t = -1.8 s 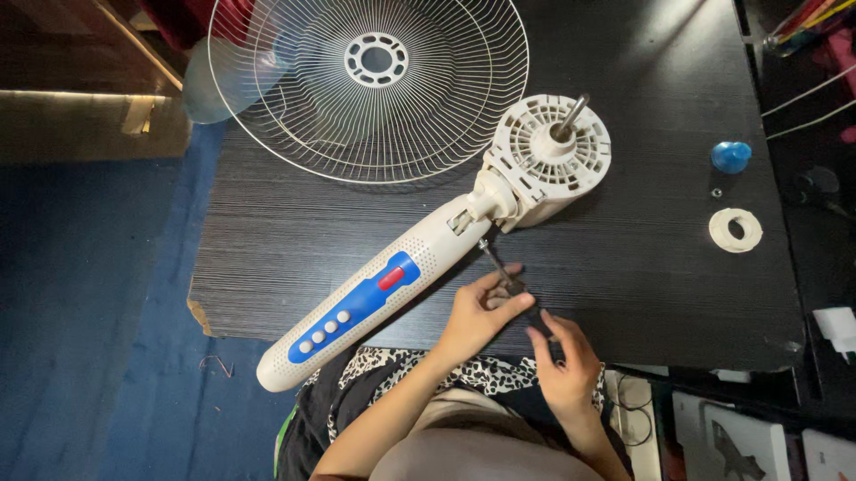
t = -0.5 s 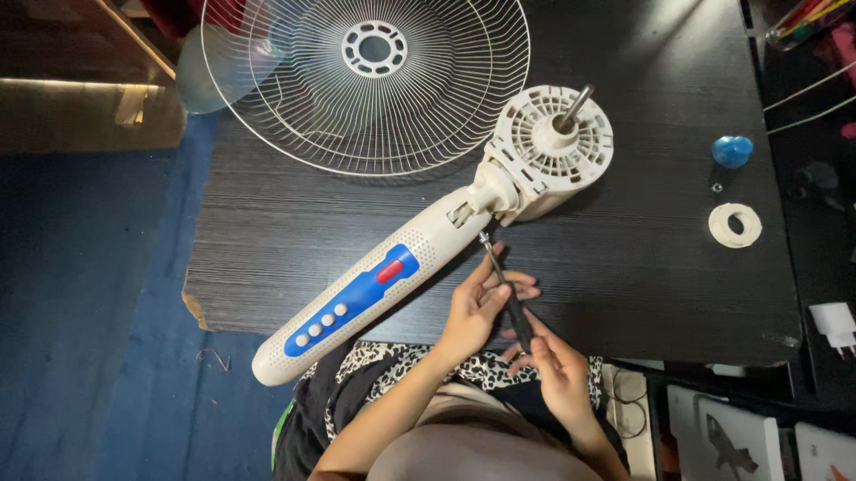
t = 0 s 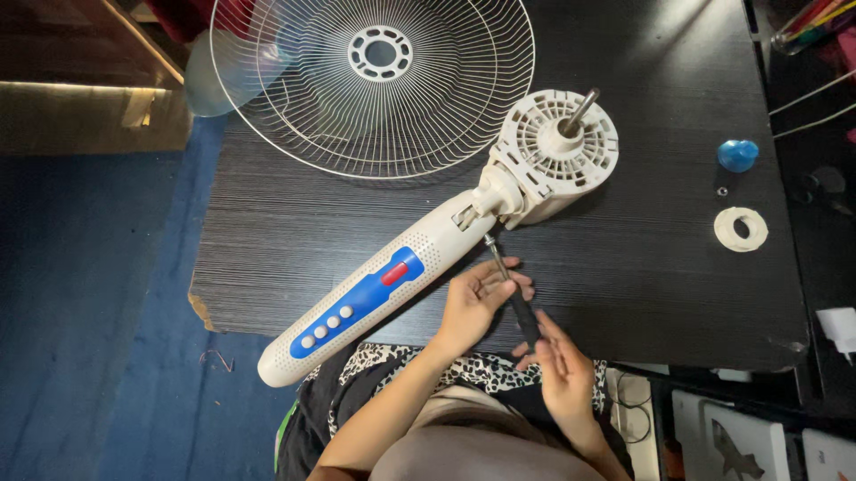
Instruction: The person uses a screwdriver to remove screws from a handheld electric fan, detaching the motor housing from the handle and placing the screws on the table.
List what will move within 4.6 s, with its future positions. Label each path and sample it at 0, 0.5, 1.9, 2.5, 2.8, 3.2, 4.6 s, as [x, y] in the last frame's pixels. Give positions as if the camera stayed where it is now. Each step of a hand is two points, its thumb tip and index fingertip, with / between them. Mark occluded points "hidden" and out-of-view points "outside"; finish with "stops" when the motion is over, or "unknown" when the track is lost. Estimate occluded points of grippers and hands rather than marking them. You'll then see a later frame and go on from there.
black screwdriver: [518, 299] [520, 294] [528, 246] stops
white fan handle with blue button panel: [372, 291] [372, 291] [372, 291] [384, 306] [385, 309] [388, 309] [408, 279]
long silver bolt: [488, 239] [486, 238] [481, 238] hidden hidden hidden [749, 194]
left hand: [512, 283]/[518, 260] [528, 296]/[529, 274] [430, 314]/[444, 292] [474, 251]/[473, 191] [476, 254]/[477, 192] [477, 255]/[481, 193] [437, 299]/[428, 205]
right hand: [536, 342]/[537, 313] [523, 349]/[545, 321] [548, 266]/[548, 241] [489, 239]/[479, 245] [491, 246]/[497, 238] [485, 240]/[487, 259] [737, 208]/[749, 196]

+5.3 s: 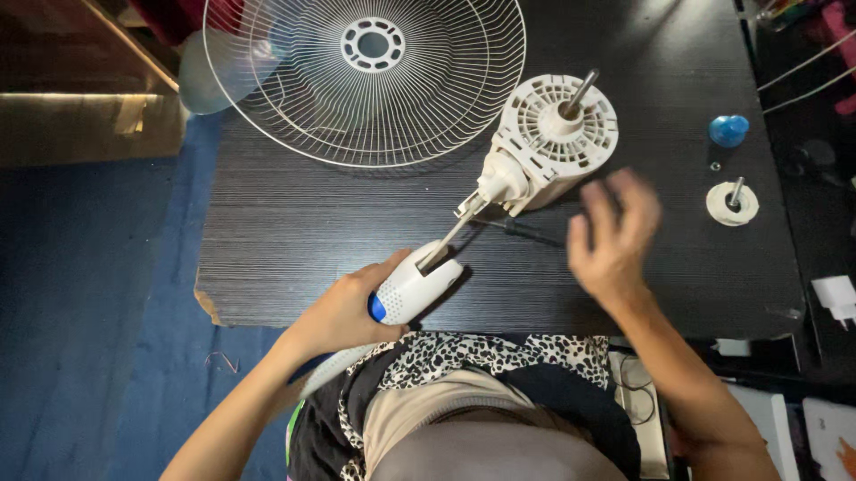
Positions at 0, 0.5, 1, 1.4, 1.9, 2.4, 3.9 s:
black screwdriver: [524, 231] [524, 231] [524, 231] [524, 231] [524, 231] [524, 231] [636, 230]
white fan handle with blue button panel: [383, 313] [381, 314] [386, 311] [384, 307] [386, 325] [421, 326] [494, 325]
metal torsion spring: hidden hidden [498, 232] [692, 222] stops
left hand: [402, 334]/[408, 246] [399, 333]/[398, 247] [406, 329]/[407, 246] [408, 326]/[407, 244] [421, 340]/[416, 255] [435, 310]/[423, 244] [491, 284]/[540, 251]
right hand: [578, 218]/[594, 190] [472, 230]/[466, 230] [500, 245]/[490, 232] [689, 230]/[698, 232] [563, 222]/[598, 174] [515, 189]/[569, 134] [654, 236]/[693, 212]

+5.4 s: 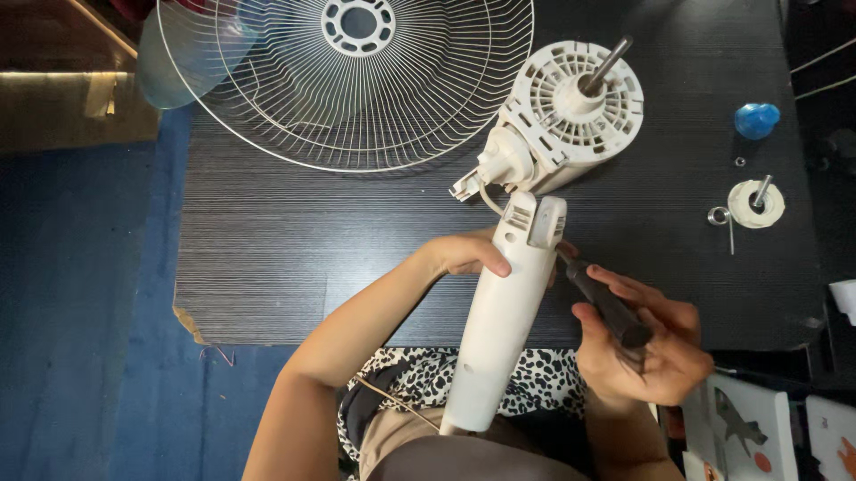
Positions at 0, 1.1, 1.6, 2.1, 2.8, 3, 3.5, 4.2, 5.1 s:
black screwdriver: [599, 295] [599, 296] [599, 298] [600, 301] [607, 294] [612, 293] [606, 299] [607, 295] [573, 283]
right hand: [585, 309]/[649, 312] [614, 343]/[622, 332] [598, 357]/[621, 332] [611, 349]/[631, 333] [627, 339]/[638, 334] [647, 329]/[654, 324] [614, 347]/[650, 334] [623, 334]/[650, 326] [592, 305]/[608, 318]

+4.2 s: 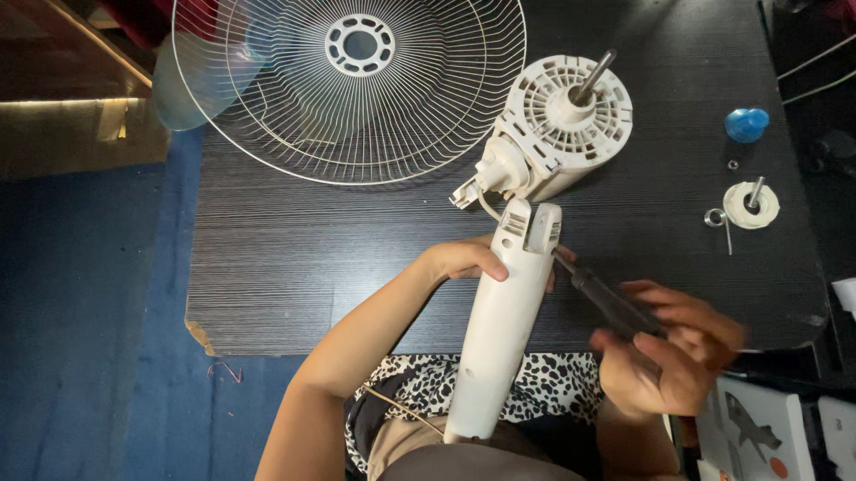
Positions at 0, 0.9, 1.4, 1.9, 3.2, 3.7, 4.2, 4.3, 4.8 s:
black screwdriver: [602, 297] [568, 286] [545, 271] hidden [539, 269] stops
left hand: [503, 281]/[567, 256] [508, 277]/[549, 247] [508, 272]/[540, 238] [505, 264]/[532, 242] [501, 270]/[533, 250] [502, 271]/[535, 250] stops
right hand: [619, 335]/[646, 327] [589, 308]/[605, 320] [555, 305]/[581, 291] [572, 308]/[566, 289] [545, 303]/[569, 273] [555, 310]/[567, 292] [572, 299]/[575, 297] [543, 320]/[565, 301] [550, 311]/[559, 304]

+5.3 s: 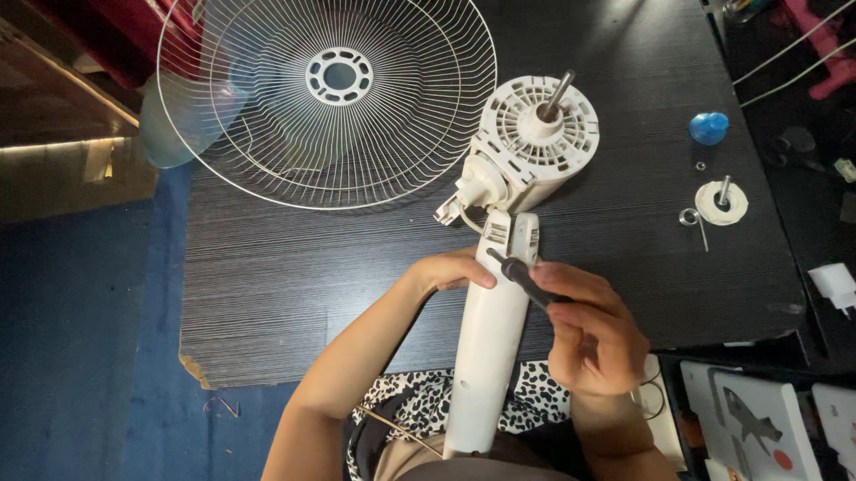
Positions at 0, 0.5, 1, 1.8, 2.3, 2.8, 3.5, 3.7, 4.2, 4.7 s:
black screwdriver: [526, 281] [521, 290] [525, 286] [578, 312] [606, 235] [589, 229] stops
white fan handle with blue button panel: [488, 334] [486, 335] [488, 334] [490, 335] [491, 332] [490, 343] [460, 366] [461, 364] [450, 364] [467, 330]
left hand: [492, 286]/[527, 261] [486, 286]/[521, 262] [487, 282]/[519, 262] [487, 288]/[536, 263] [496, 283]/[538, 265] [517, 281]/[533, 263] [517, 309]/[471, 249] [506, 349]/[466, 273] [497, 357]/[469, 262] [505, 339]/[473, 245]
right hand: [543, 315]/[551, 306] [543, 313]/[544, 308] [530, 311]/[541, 309] [614, 335]/[632, 315] [611, 243]/[641, 243] [606, 243]/[631, 240] [523, 225]/[477, 239] [527, 227]/[482, 238] [514, 231]/[491, 227] [532, 237]/[514, 225]

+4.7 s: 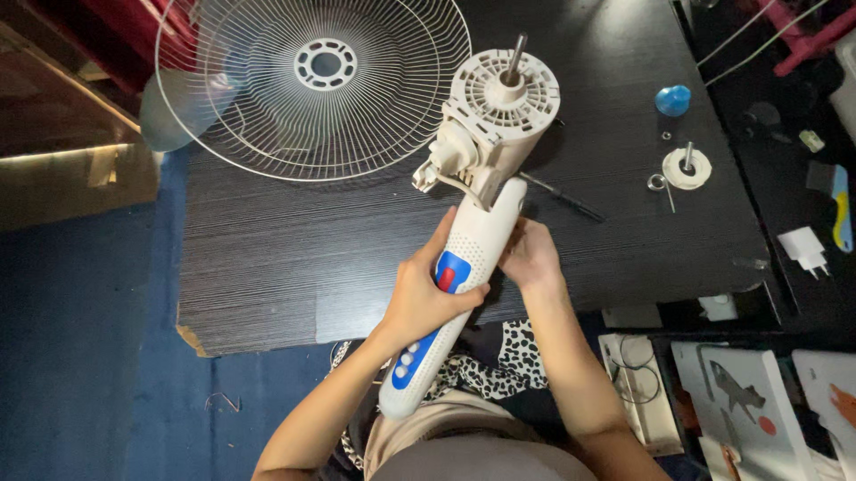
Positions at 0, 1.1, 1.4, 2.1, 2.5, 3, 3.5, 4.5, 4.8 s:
black screwdriver: [566, 199] [566, 199] [566, 199] [566, 199] [566, 199] [556, 196] [582, 217] [520, 327] [503, 336]
white fan handle with blue button panel: [451, 297] [471, 281] [471, 266] [464, 293] [461, 291] [457, 276] [451, 273] stops
left hand: [481, 291]/[449, 206] [490, 279]/[484, 213] [491, 257]/[478, 194] [461, 264]/[479, 216] [485, 252]/[479, 207] [471, 218]/[474, 197] [452, 199]/[490, 191] [445, 206]/[490, 196] [445, 206]/[488, 195]
right hand: [513, 212]/[496, 202] [717, 176]/[736, 148] [708, 158]/[708, 135] [702, 162]/[697, 149] [687, 155]/[670, 150] [556, 212]/[553, 200] [589, 222]/[601, 205] [539, 336]/[553, 315] [494, 360]/[525, 336]

